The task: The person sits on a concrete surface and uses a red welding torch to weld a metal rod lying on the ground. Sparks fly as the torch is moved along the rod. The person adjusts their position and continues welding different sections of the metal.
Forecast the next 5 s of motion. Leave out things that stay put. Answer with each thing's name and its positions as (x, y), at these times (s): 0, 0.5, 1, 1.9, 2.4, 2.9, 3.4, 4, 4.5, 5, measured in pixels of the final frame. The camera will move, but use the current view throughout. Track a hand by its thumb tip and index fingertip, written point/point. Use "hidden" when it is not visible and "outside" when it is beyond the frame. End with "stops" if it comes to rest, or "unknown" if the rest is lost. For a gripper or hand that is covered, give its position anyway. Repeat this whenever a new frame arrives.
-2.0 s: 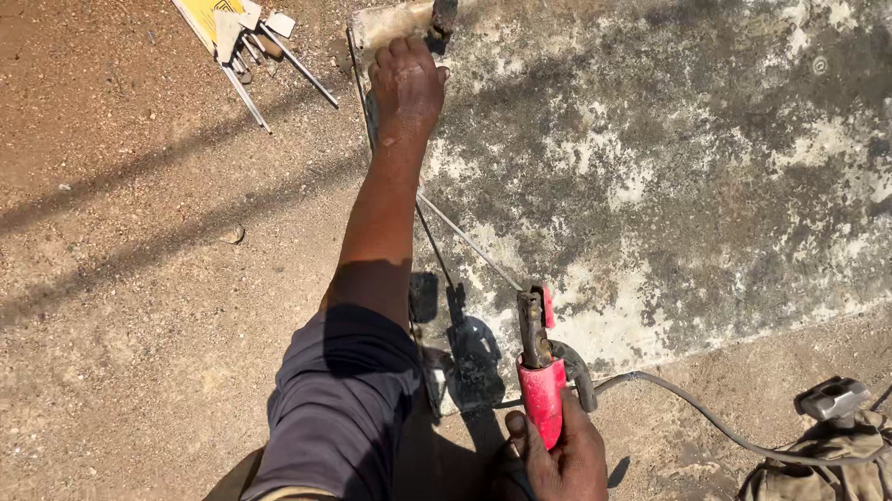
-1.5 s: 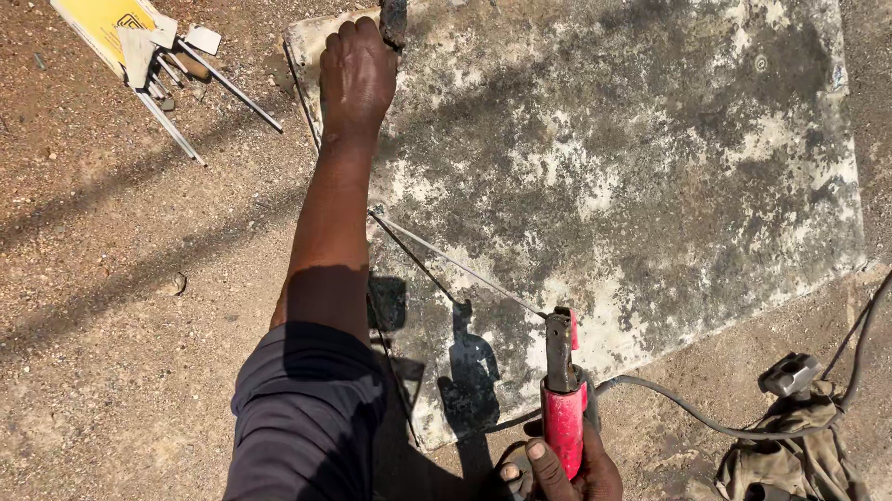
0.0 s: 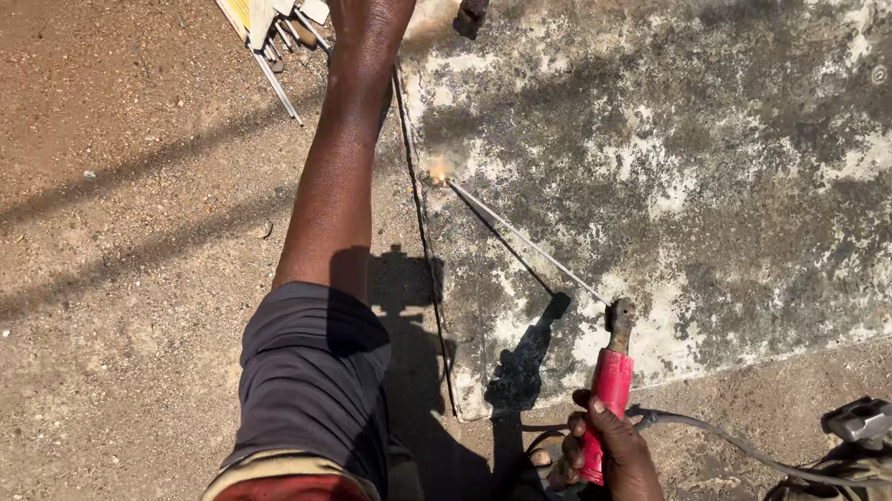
red welding electrode holder: (612, 379) (605, 379) (553, 370) (573, 359) (568, 353) (566, 351) (565, 346) (566, 344) (566, 349) (563, 343)
right hand: (593, 400)/(577, 396) (569, 427)/(588, 415) (528, 417)/(543, 407) (550, 390)/(551, 376) (558, 388)/(571, 372) (557, 385)/(571, 369) (559, 381)/(573, 369) (555, 382)/(571, 368) (558, 385)/(572, 373) (553, 379)/(569, 368)

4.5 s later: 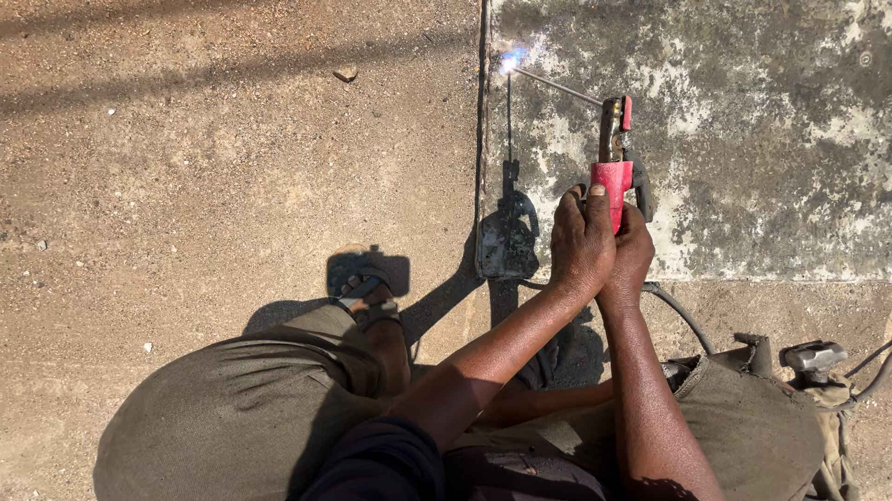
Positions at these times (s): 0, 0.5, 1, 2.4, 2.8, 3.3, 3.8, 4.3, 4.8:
red welding electrode holder: (612, 171) (609, 168) (608, 165) (597, 162) (598, 160) (594, 160) stops
left hand: (602, 192)/(583, 191) (596, 187)/(579, 187) (597, 187)/(581, 185) (586, 181)/(581, 183) (587, 181)/(578, 179) (584, 181)/(581, 189) (584, 183)/(580, 188) (580, 182)/(576, 185) (576, 182)/(576, 183)
right hand: (595, 214)/(605, 213) (591, 210)/(603, 208) (592, 210)/(604, 208) (586, 203)/(598, 197) (589, 203)/(601, 197) (584, 204)/(595, 200) stops

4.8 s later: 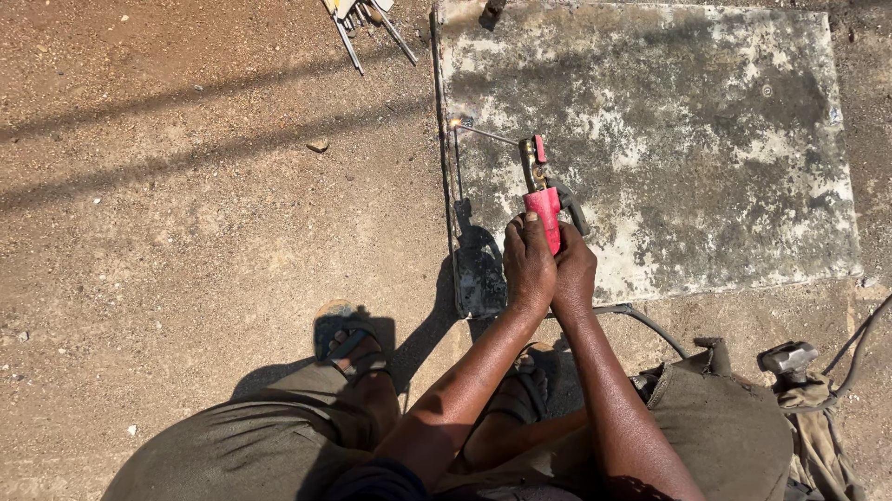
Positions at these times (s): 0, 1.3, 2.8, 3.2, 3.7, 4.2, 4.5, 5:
red welding electrode holder: (541, 199) (539, 199) (518, 204) (477, 228) (484, 220) stops
left hand: (532, 217)/(534, 219) (531, 217)/(531, 221) (514, 219)/(510, 218) (503, 232)/(498, 233) (503, 231)/(497, 231) (506, 230)/(501, 236) (506, 229)/(501, 233) (505, 230)/(497, 229)
right hand: (540, 238)/(549, 229) (537, 238)/(548, 227) (520, 240)/(535, 234) (508, 257)/(516, 237) (511, 253)/(520, 232) stops

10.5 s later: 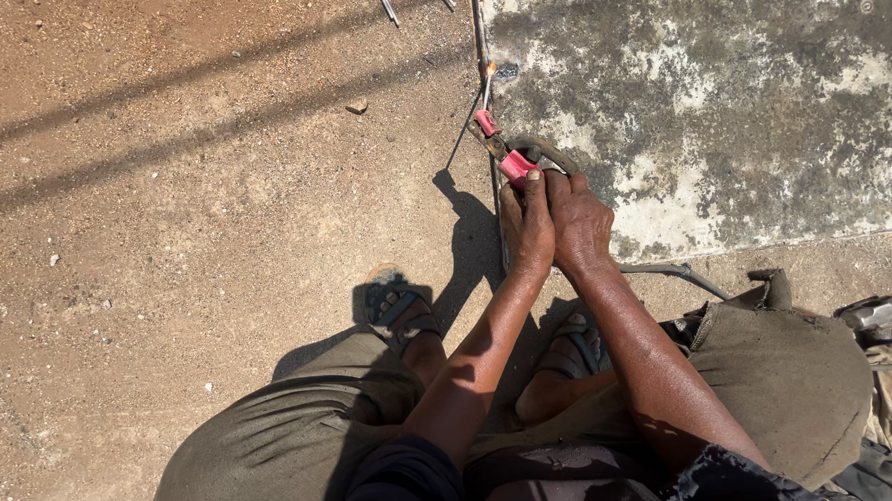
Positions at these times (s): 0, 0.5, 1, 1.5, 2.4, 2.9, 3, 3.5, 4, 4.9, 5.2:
red welding electrode holder: (514, 166) (513, 165) (514, 164) (513, 165) (512, 164) (513, 164) (514, 164) (514, 164) (565, 145) (578, 144) (577, 145)
left hand: (534, 178)/(526, 179) (534, 179)/(526, 180) (533, 178)/(522, 178) (533, 177)/(525, 179) (531, 177)/(525, 178) (533, 175)/(525, 176) (532, 175)/(525, 174) (533, 176)/(528, 178) (548, 175)/(536, 170) (563, 178)/(553, 174) (564, 180)/(552, 175)
right hand: (535, 200)/(551, 173) (535, 197)/(550, 172) (534, 199)/(551, 174) (533, 199)/(551, 174) (532, 197)/(547, 173) (532, 198)/(550, 173) (532, 196)/(548, 173) (533, 196)/(548, 176) (559, 182)/(573, 172) (566, 179)/(583, 174) (567, 181)/(581, 175)

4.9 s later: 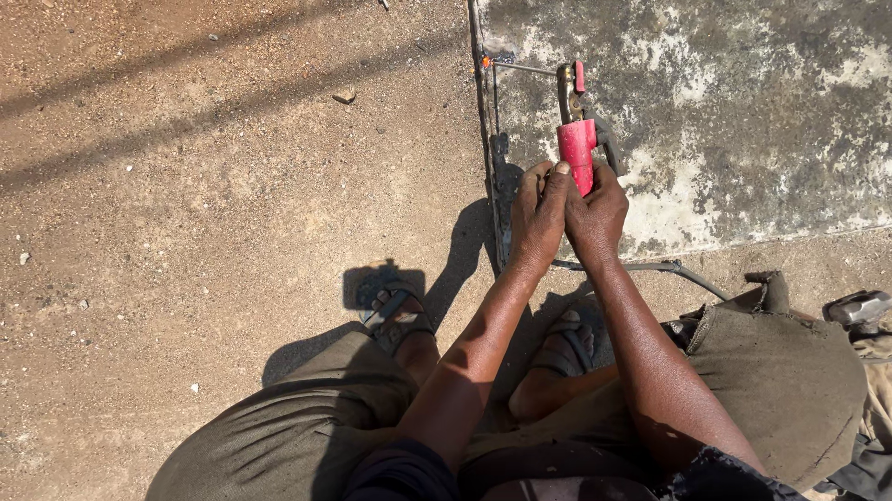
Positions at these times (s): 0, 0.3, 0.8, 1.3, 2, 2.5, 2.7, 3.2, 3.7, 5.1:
red welding electrode holder: (576, 135) (575, 136) (609, 127) (579, 142) (578, 138) (574, 138) stops
left hand: (561, 170)/(550, 165) (562, 172)/(549, 166) (589, 168)/(562, 157) (584, 170)/(564, 156) (583, 176)/(569, 185) (578, 179)/(569, 190) (577, 180)/(569, 189) (578, 179)/(565, 178) (577, 176)/(567, 190) (575, 179)/(567, 187)
right hand: (564, 171)/(580, 166) (564, 173)/(579, 166) (586, 158)/(593, 166) (569, 164)/(581, 161) (565, 178)/(579, 173) (560, 180)/(580, 172) stops

